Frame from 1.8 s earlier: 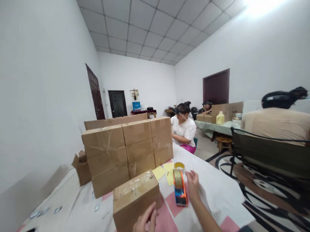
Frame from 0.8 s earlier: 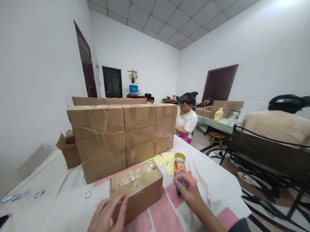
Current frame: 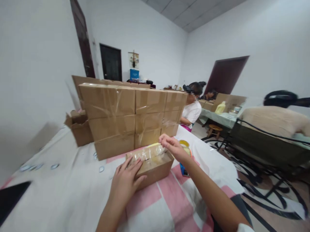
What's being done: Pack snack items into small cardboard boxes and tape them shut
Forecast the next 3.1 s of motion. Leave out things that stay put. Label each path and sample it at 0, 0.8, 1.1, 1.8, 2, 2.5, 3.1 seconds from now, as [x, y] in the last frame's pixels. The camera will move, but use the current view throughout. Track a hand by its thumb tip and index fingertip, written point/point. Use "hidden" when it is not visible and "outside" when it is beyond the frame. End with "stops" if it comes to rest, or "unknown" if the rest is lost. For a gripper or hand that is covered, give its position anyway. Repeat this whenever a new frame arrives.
left hand: [142, 174]/[143, 161] [151, 174]/[153, 163] [152, 171]/[155, 163] [152, 170]/[152, 161] [159, 172]/[159, 163] [155, 171]/[156, 161] [156, 173]/[159, 165]
right hand: [165, 143]/[166, 149] [151, 150]/[155, 153] [155, 149]/[159, 153] [152, 152]/[156, 157] [153, 152]/[156, 157] [156, 150]/[158, 155] [158, 152]/[159, 149]

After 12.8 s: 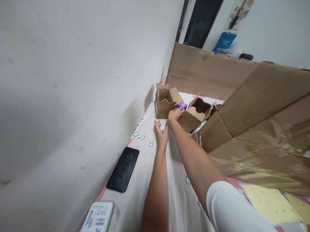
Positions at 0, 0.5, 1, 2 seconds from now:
purple snack packet: [181, 107] [174, 107] [172, 108] [165, 110]
left hand: [165, 127]/[159, 121] [160, 126]/[155, 121] [157, 126]/[154, 121] [156, 105]/[150, 97]
right hand: [175, 111]/[181, 106] [167, 113]/[175, 109] [170, 114]/[168, 112] [170, 114]/[169, 110]

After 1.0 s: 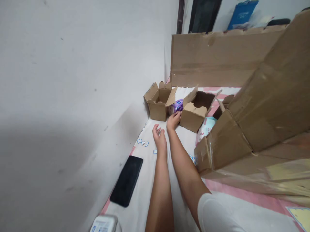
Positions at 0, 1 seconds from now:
purple snack packet: [177, 107] [170, 110]
left hand: [162, 129]/[157, 124] [159, 107]/[151, 99]

